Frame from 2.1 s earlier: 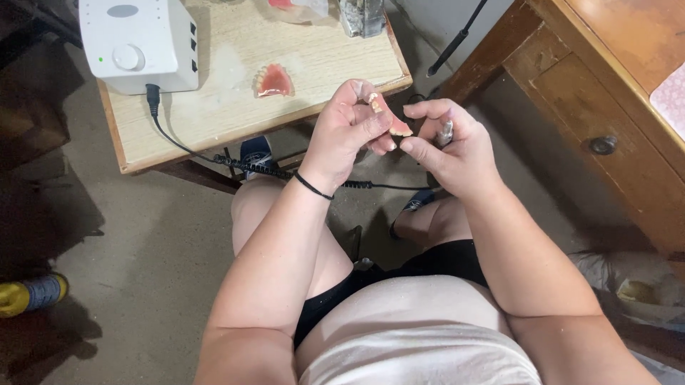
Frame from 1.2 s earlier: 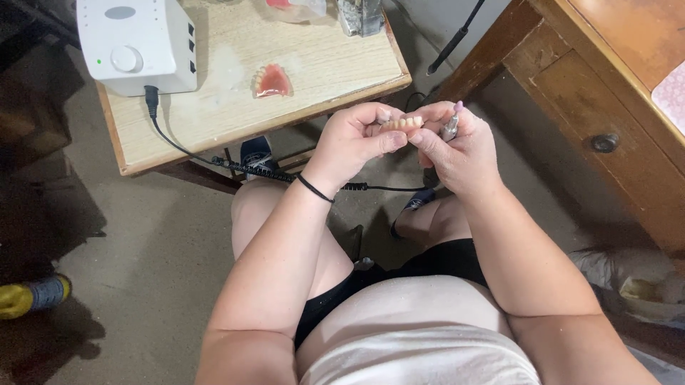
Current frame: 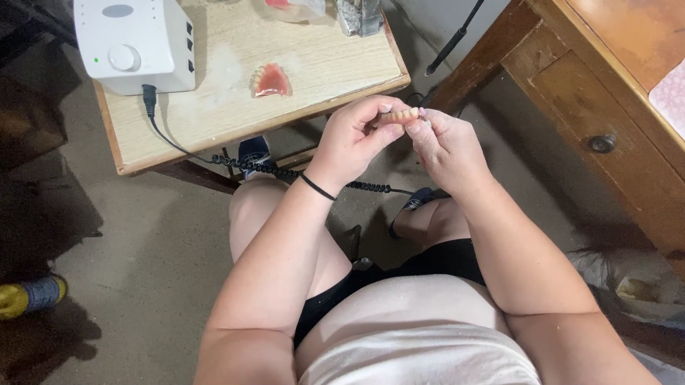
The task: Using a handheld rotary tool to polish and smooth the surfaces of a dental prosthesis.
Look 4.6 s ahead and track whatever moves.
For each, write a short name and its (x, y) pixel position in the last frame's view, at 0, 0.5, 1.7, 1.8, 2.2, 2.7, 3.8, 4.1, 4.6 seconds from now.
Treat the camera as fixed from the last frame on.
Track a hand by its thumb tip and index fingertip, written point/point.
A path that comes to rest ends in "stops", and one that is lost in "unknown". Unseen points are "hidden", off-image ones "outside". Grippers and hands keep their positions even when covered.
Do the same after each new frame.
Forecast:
right hand: (408, 121)/(417, 154) (410, 122)/(421, 156) (410, 123)/(416, 146) (409, 123)/(418, 148) (412, 123)/(419, 153) (410, 122)/(421, 148) (414, 122)/(419, 162) (415, 119)/(420, 146) (419, 114)/(420, 136)

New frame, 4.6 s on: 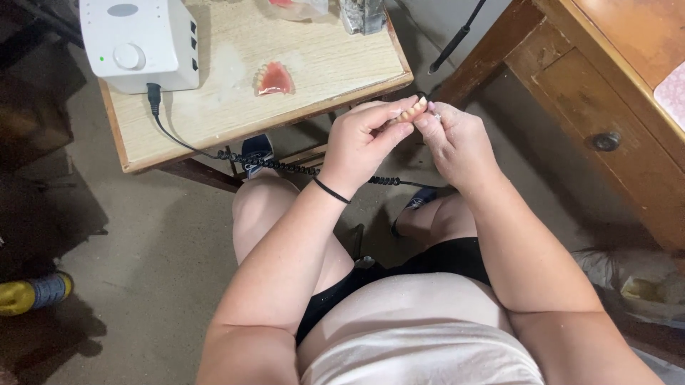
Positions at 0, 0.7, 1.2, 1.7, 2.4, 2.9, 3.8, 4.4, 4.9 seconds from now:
left hand: (412, 124)/(415, 101) (413, 126)/(417, 103) (412, 124)/(415, 105) (408, 123)/(416, 104) (411, 123)/(415, 102) (410, 123)/(413, 102) (408, 118)/(412, 99) (410, 119)/(412, 101) (398, 122)/(408, 111)
right hand: (422, 114)/(423, 135) (422, 115)/(426, 144) (421, 118)/(419, 133) (421, 120)/(420, 129) (422, 117)/(425, 138) (419, 117)/(421, 135) (420, 113)/(423, 130) (420, 110)/(419, 137) (416, 121)/(414, 121)

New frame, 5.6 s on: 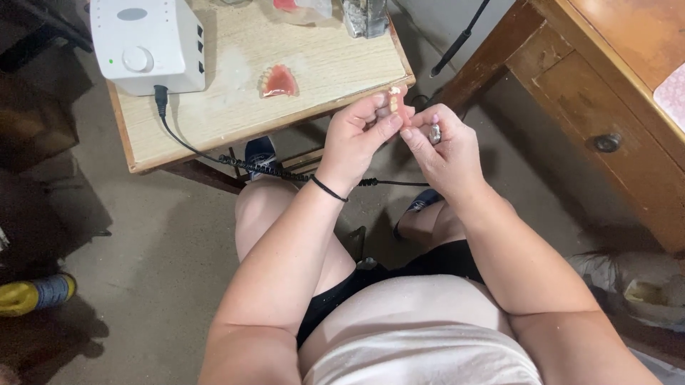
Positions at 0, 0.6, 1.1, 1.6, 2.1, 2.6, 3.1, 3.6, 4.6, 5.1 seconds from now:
corded rotary handpiece with pink bur: (435, 134) (443, 120) (424, 116) (424, 117) (423, 116) (421, 117) (422, 116) (420, 117) (417, 120) (416, 121)
right hand: (407, 127)/(410, 125) (423, 116)/(423, 126) (404, 113)/(412, 129) stops

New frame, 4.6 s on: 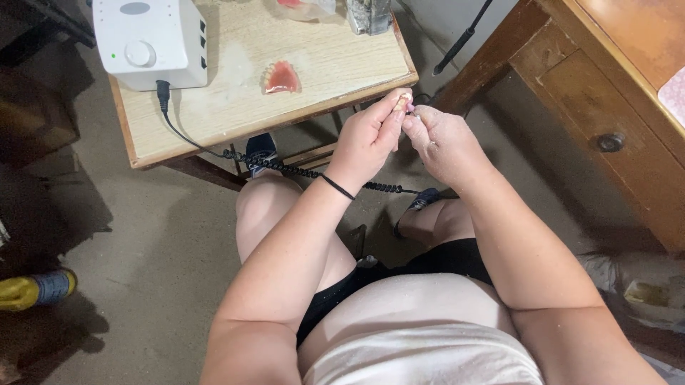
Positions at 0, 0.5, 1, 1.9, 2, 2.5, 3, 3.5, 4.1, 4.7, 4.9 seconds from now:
left hand: (399, 112)/(407, 86) (397, 111)/(405, 87) (397, 111)/(405, 87) (398, 111)/(406, 86) (400, 108)/(407, 84) (396, 110)/(406, 88) (394, 111)/(402, 88) (393, 110)/(401, 90) (391, 103)/(405, 83) (386, 100)/(397, 86) (386, 99)/(397, 85)
right hand: (408, 116)/(412, 132) (406, 114)/(408, 129) (407, 117)/(408, 125) (408, 115)/(418, 130) (408, 116)/(420, 129) (405, 115)/(414, 132) (404, 117)/(409, 125) (402, 118)/(403, 121) (402, 116)/(410, 129) (399, 118)/(402, 136) (398, 116)/(398, 134)

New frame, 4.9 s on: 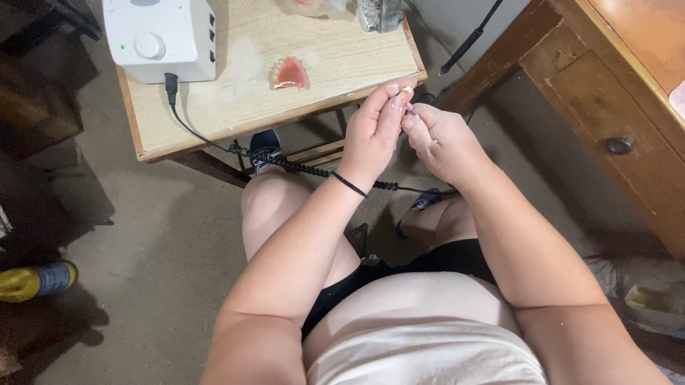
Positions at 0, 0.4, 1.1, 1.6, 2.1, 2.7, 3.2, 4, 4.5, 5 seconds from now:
right hand: (408, 115)/(406, 133) (409, 115)/(407, 134) (406, 119)/(406, 132) (406, 114)/(406, 124) (407, 115)/(409, 123) (405, 117)/(404, 120) (405, 114)/(404, 119) (408, 115)/(415, 128) stops

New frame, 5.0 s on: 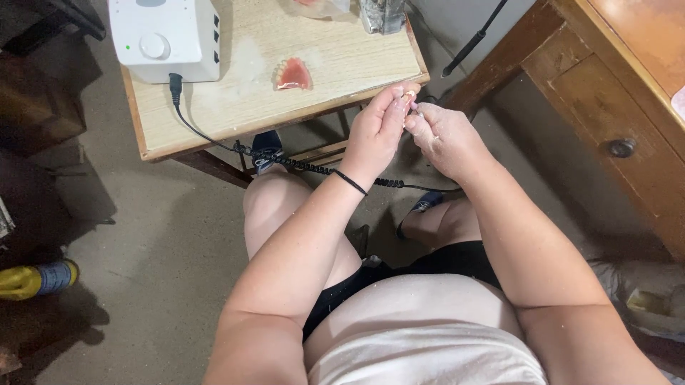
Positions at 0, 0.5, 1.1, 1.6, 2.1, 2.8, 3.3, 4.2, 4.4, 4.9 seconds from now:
left hand: (399, 98)/(412, 88) (397, 99)/(409, 89) (397, 97)/(408, 89) (397, 98)/(410, 88) (399, 96)/(413, 89) (401, 99)/(413, 92) (396, 92)/(411, 83) (400, 93)/(408, 95) (400, 92)/(408, 98) (400, 90)/(405, 101)
right hand: (410, 119)/(415, 129) (408, 115)/(412, 130) (409, 117)/(410, 130) (407, 116)/(408, 126) (410, 115)/(415, 127) (409, 117)/(413, 135) (404, 122)/(410, 151) stops

